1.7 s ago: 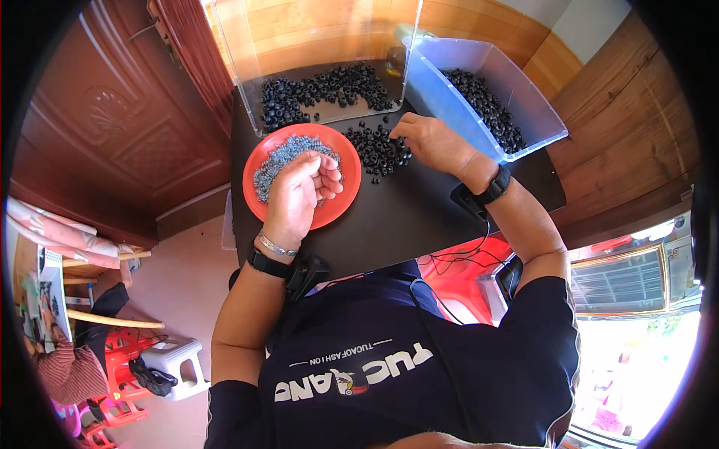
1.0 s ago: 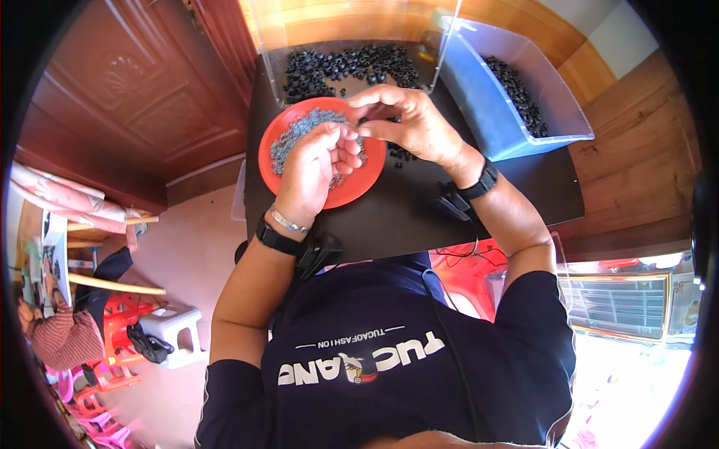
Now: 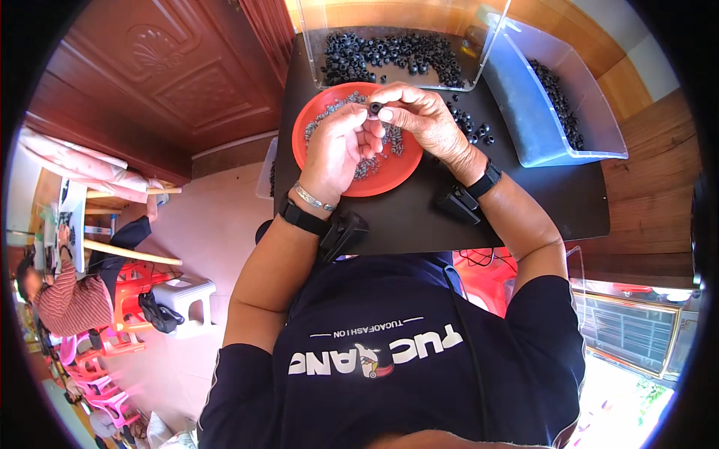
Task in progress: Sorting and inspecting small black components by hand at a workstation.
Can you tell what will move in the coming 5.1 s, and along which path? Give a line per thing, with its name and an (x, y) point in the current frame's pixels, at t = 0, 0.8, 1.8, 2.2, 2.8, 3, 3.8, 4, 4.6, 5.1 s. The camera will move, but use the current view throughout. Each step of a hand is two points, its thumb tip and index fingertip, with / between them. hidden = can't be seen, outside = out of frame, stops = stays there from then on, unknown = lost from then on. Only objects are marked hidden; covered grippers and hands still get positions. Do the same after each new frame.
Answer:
black round plastic shell: (375, 109) (384, 96) (377, 118) (341, 99) (346, 102) (352, 103) (379, 116) (380, 117) (358, 101) (368, 106)
left hand: (359, 110)/(371, 114) (358, 110)/(369, 124) (363, 112)/(378, 113) (329, 99)/(345, 102) (332, 102)/(346, 103) (338, 103)/(350, 104) (370, 113)/(382, 116) (373, 113)/(384, 116) (351, 104)/(361, 102) (362, 112)/(371, 104)
right hand: (383, 115)/(372, 104) (393, 98)/(375, 94) (380, 124)/(370, 109) (392, 118)/(388, 113) (383, 142)/(381, 136) (381, 118)/(378, 115) (387, 108)/(375, 107) (388, 109)/(377, 107) (382, 170)/(381, 163) (386, 161)/(379, 158)

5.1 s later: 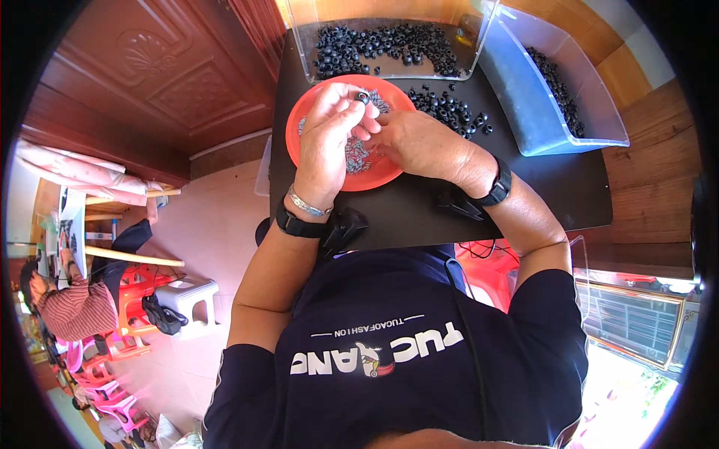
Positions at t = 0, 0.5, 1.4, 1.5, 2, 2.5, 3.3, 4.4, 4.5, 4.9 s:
black round plastic shell: (362, 98) (364, 98) (371, 105) stops
left hand: (355, 105)/(365, 96) (357, 103)/(365, 96) (365, 107)/(374, 105) (368, 110)/(373, 106) (373, 117)/(372, 112) (374, 115)/(375, 112) (361, 109)/(368, 109) (357, 106)/(384, 92) stops
right hand: (383, 153)/(376, 151) (387, 97)/(375, 95) (392, 96)/(375, 90) (390, 98)/(374, 91) (389, 103)/(376, 98) (390, 105)/(378, 101) (375, 120)/(361, 94) (371, 125)/(364, 97) (370, 124)/(363, 99) (372, 123)/(362, 90)

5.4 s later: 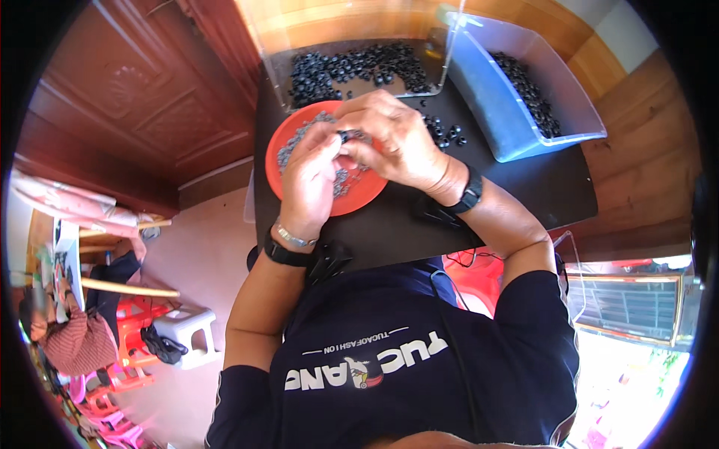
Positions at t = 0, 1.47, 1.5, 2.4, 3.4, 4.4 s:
black round plastic shell: hidden hidden hidden (349, 134) (340, 135) (322, 124)
left hand: (330, 134)/(345, 131) (318, 130)/(333, 133) (319, 130)/(333, 133) (335, 131)/(351, 131) (330, 132)/(344, 136) (305, 127)/(327, 128)
right hand: (345, 149)/(341, 126) (406, 109)/(400, 102) (405, 110)/(400, 103) (358, 142)/(341, 121) (355, 136)/(351, 125) (360, 148)/(361, 140)

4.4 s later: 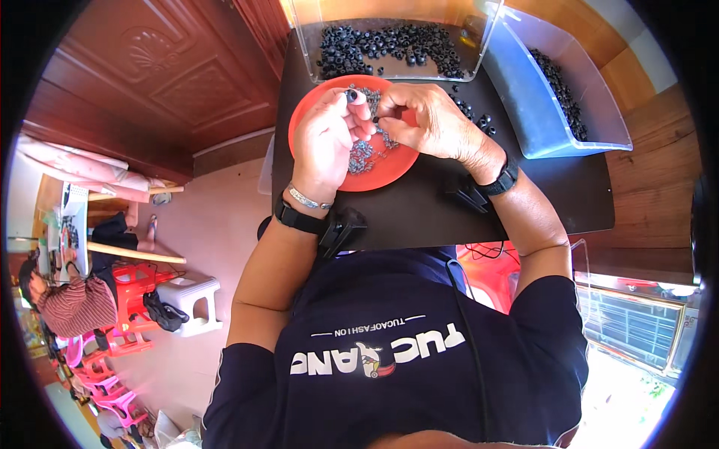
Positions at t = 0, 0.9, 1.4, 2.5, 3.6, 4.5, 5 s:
black round plastic shell: (352, 95) (368, 109) (369, 105) (358, 98) (371, 103) (377, 111) (379, 109)
small black plastic insert: (375, 119) hidden hidden hidden hidden hidden (390, 142)
tiny metal spring: hidden hidden hidden (378, 100) (387, 80) hidden hidden
left hand: (333, 97)/(357, 100) (352, 100)/(374, 105) (354, 100)/(375, 103) (341, 97)/(362, 96) (360, 104)/(375, 99) (376, 113)/(383, 106) (370, 110)/(381, 106)
right hand: (389, 124)/(390, 116) (374, 119)/(367, 98) (376, 114)/(366, 94) (390, 107)/(381, 102) (398, 89)/(392, 79) (391, 119)/(376, 103) (383, 123)/(374, 99)

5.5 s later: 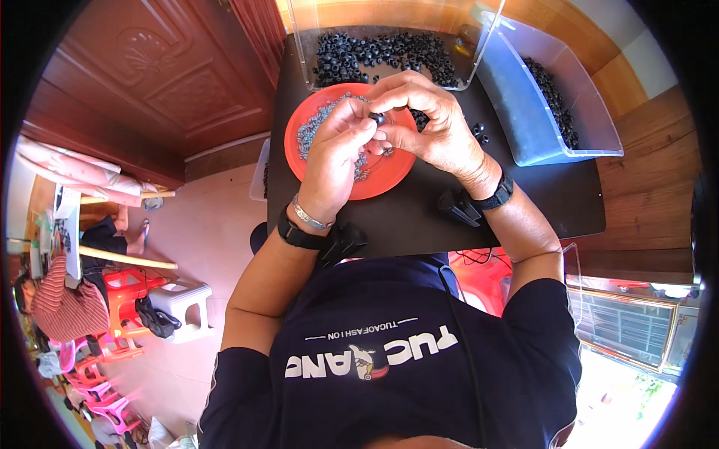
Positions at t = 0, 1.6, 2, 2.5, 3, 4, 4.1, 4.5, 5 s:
black round plastic shell: (377, 118) (335, 96) (334, 98) (337, 98) (338, 99) (341, 99) stops
small black plastic insert: (388, 152) (388, 152) (388, 152) (367, 170) (368, 161) (369, 144) (369, 144) (369, 144) (374, 127)
left hand: (365, 116)/(378, 117) (316, 100)/(342, 94) (316, 100)/(342, 95) (319, 99)/(345, 97) (320, 101)/(348, 100) stops
right hand: (380, 135)/(373, 109) (384, 142)/(381, 137) (389, 132)/(383, 126) (373, 162)/(369, 157) (381, 147)/(376, 143) (374, 138)/(367, 132) (373, 142)/(366, 136) (374, 136)/(365, 131) (373, 147)/(373, 140)

